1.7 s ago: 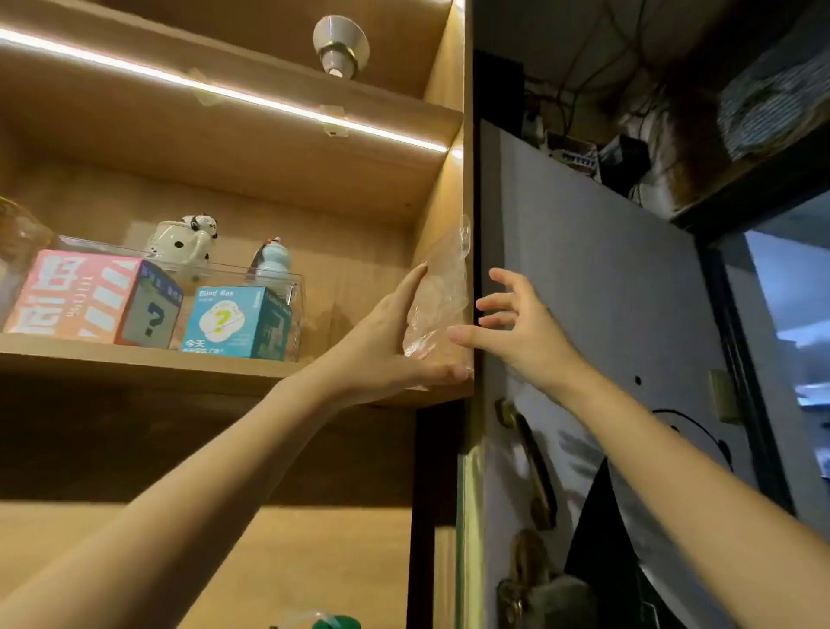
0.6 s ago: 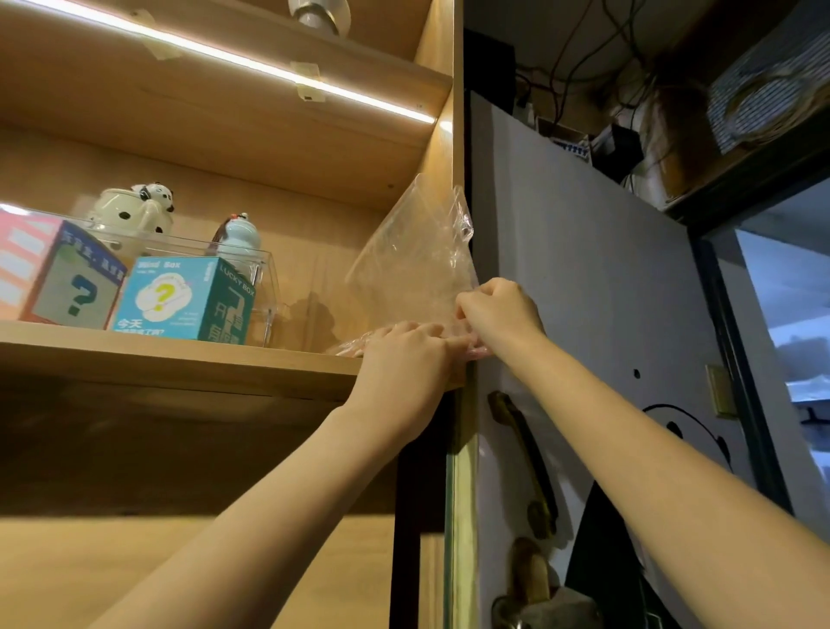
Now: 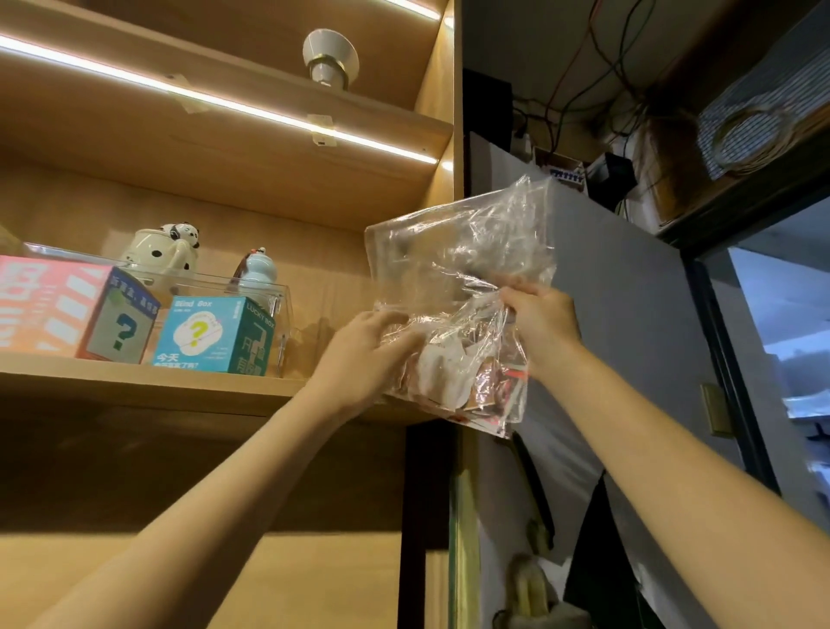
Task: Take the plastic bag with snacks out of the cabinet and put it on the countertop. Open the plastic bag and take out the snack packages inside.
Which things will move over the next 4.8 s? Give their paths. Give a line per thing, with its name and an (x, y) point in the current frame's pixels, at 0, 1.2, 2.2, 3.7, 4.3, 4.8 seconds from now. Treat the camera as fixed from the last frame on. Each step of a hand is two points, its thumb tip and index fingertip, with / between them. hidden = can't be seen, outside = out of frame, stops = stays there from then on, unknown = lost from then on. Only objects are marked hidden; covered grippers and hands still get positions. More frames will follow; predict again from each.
clear plastic bag for orange snacks: (460, 298) (435, 564) hidden hidden hidden hidden
bunch of orange snack packets: (454, 370) outside hidden hidden hidden hidden
clear plastic bag of red packets: (493, 396) outside hidden hidden hidden hidden
left hand: (429, 329)/(425, 309) (308, 625)/(330, 544) unknown
right hand: (500, 295)/(487, 285) (527, 524)/(493, 492) unknown

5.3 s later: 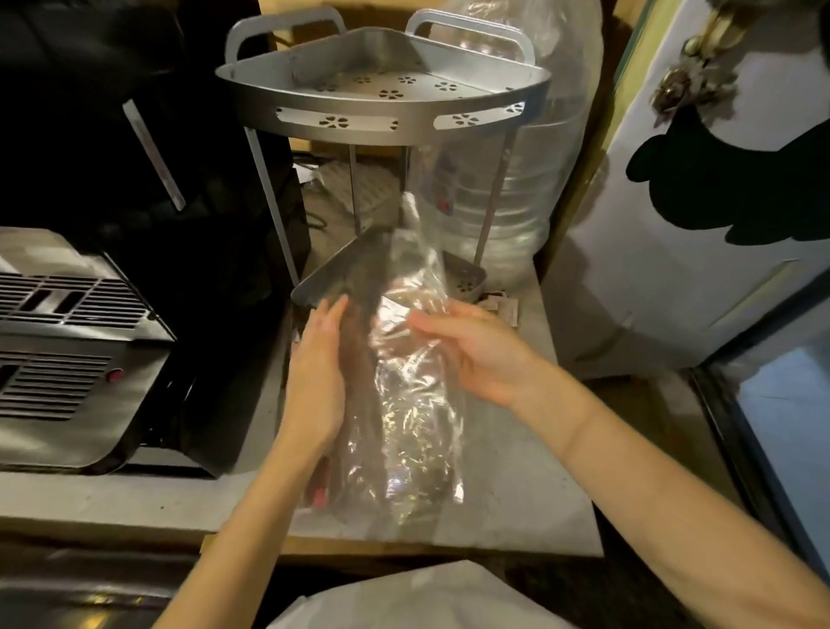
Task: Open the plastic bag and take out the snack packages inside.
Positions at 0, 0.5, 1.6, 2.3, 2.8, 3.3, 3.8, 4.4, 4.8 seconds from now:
clear plastic bag for orange snacks: (389, 402) (419, 430) (450, 428) (450, 428) (451, 421) (441, 400) (465, 427) (483, 425) (484, 429)
bunch of orange snack packets: (384, 431) (343, 421) (356, 420) stops
clear plastic bag of red packets: (324, 486) (321, 418) (336, 408) stops
left hand: (340, 326)/(347, 294) (434, 409)/(419, 367) (441, 352)/(414, 327) (432, 357)/(425, 331) (448, 371)/(448, 353) (499, 454)/(500, 405) (475, 449)/(466, 400) (481, 460)/(476, 411) (464, 426)/(476, 410)
right hand: (406, 325)/(399, 318) (480, 416)/(478, 408) (446, 346)/(448, 337) (483, 337)/(485, 344) (535, 346)/(535, 344) (499, 381)/(512, 373) (534, 411)/(526, 422) (605, 414)/(601, 418) (575, 367)/(586, 333)

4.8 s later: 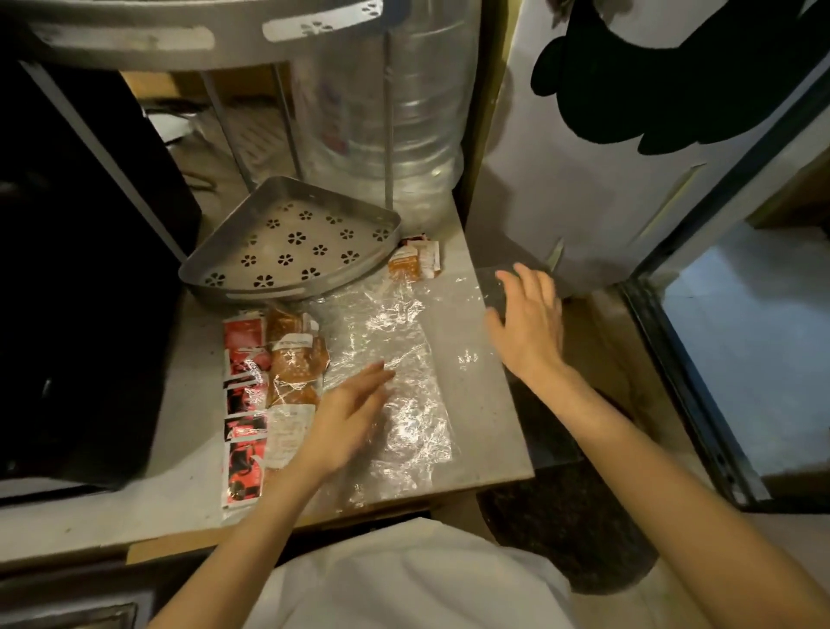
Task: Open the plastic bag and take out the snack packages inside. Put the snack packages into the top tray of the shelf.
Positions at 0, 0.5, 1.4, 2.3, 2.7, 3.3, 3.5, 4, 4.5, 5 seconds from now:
clear plastic bag for orange snacks: (409, 383) (387, 404) (386, 401) (379, 377) (343, 212) hidden hidden hidden outside outside
bunch of orange snack packets: (293, 389) (306, 390) (329, 380) (371, 288) (339, 99) hidden hidden hidden outside outside
left hand: (387, 383)/(400, 365) (310, 416)/(270, 373) (308, 417)/(303, 400) (331, 305)/(336, 300) (264, 112)/(276, 91) unknown
right hand: (493, 304)/(502, 268) (302, 359)/(299, 305) (320, 356)/(331, 325) (387, 280)/(379, 277) (396, 75)/(374, 47) unknown

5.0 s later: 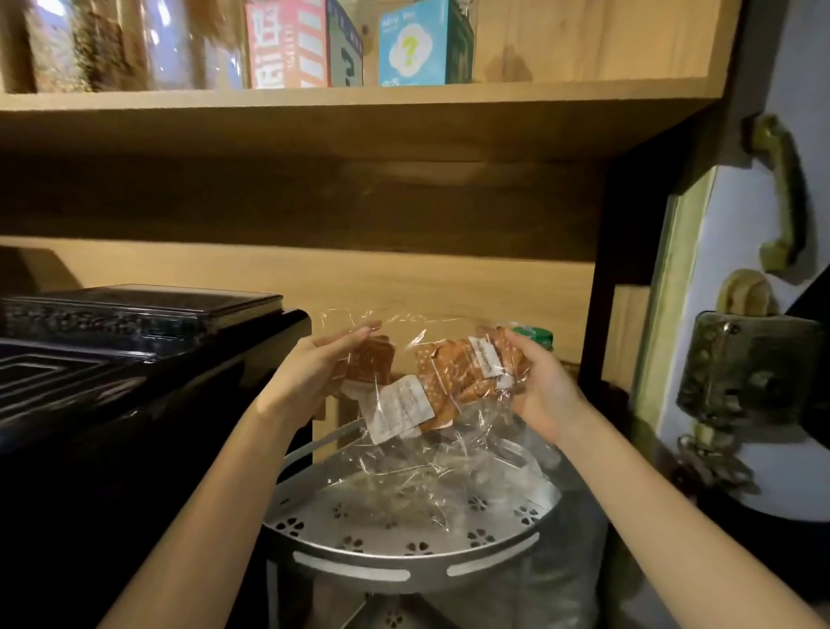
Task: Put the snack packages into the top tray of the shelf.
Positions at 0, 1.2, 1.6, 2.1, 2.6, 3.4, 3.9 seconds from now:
clear plastic bag for orange snacks: (428, 428) (428, 416) (420, 396) (411, 373) (430, 370) (434, 301) (432, 270)
bunch of orange snack packets: (431, 380) (421, 415) (416, 396) (417, 413) (432, 464) (406, 514) (406, 514)
left hand: (374, 334)/(389, 332) (345, 378)/(351, 373) (346, 353)/(349, 345) (334, 309)/(339, 303) (350, 379)/(352, 374) (339, 308)/(346, 305) (324, 280)/(333, 271)
right hand: (494, 336)/(474, 338) (503, 340)/(487, 344) (508, 371)/(495, 373) (526, 332)/(501, 336) (538, 333)/(511, 337) (510, 365)/(497, 358) (516, 315)/(502, 309)

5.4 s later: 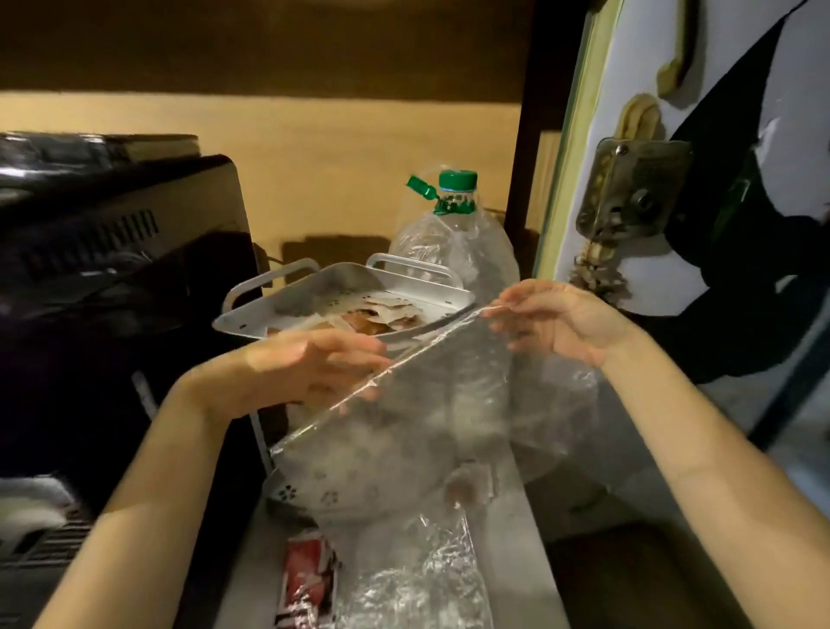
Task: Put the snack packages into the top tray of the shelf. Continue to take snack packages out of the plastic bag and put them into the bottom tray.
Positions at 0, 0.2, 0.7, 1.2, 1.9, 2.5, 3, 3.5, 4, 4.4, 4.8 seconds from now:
clear plastic bag for orange snacks: (434, 421) (453, 488) (430, 493) (383, 627) outside outside outside stops
clear plastic bag of red packets: (309, 590) (309, 590) (309, 590) (309, 590) (309, 590) (309, 590) (309, 590) outside (395, 628) (407, 573) (346, 622)
left hand: (348, 381)/(383, 363) (419, 444)/(439, 435) (387, 545)/(395, 527) (329, 613)/(318, 570) (296, 616)/(278, 568) (306, 609)/(290, 559) (404, 620)/(395, 561) (397, 621)/(391, 560) (362, 578)/(367, 548) (382, 517)/(408, 533) (347, 556)/(347, 560)
right hand: (514, 310)/(503, 302) (495, 355)/(484, 348) (516, 403)/(477, 462) (411, 565)/(421, 544) (327, 614)/(335, 587) (411, 575)/(402, 566) (455, 591)/(483, 555) (449, 584)/(445, 577) (433, 510)/(420, 503) (426, 464)/(415, 463) (482, 528)/(467, 519)

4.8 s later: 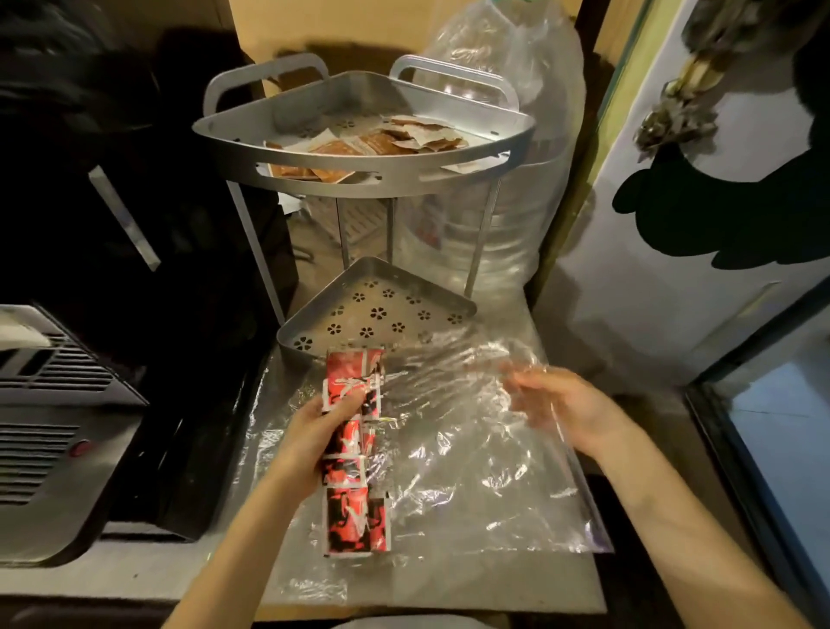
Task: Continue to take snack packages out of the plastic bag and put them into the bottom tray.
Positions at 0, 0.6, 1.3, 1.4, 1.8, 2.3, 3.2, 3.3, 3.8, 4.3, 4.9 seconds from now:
clear plastic bag of red packets: (370, 454) (367, 476) (350, 470) (350, 470) (350, 470) (350, 470) (350, 470) (350, 470) (355, 471) (359, 472) (363, 467)
left hand: (367, 400)/(366, 403) (371, 434)/(339, 392) (450, 407)/(436, 369) (449, 407)/(435, 369) (451, 407)/(437, 368) (452, 410)/(441, 371) (494, 505)/(488, 452) (490, 504)/(486, 453) (484, 503)/(481, 453) (493, 506)/(483, 454) (373, 480)/(348, 438)
right hand: (507, 384)/(492, 375) (497, 445)/(509, 408) (466, 381)/(457, 353) (465, 383)/(458, 362) (472, 380)/(469, 374) (540, 374)/(535, 371) (474, 448)/(492, 439) (480, 455)/(484, 455) (574, 446)/(565, 448) (591, 440)/(606, 417) (390, 421)/(390, 381)

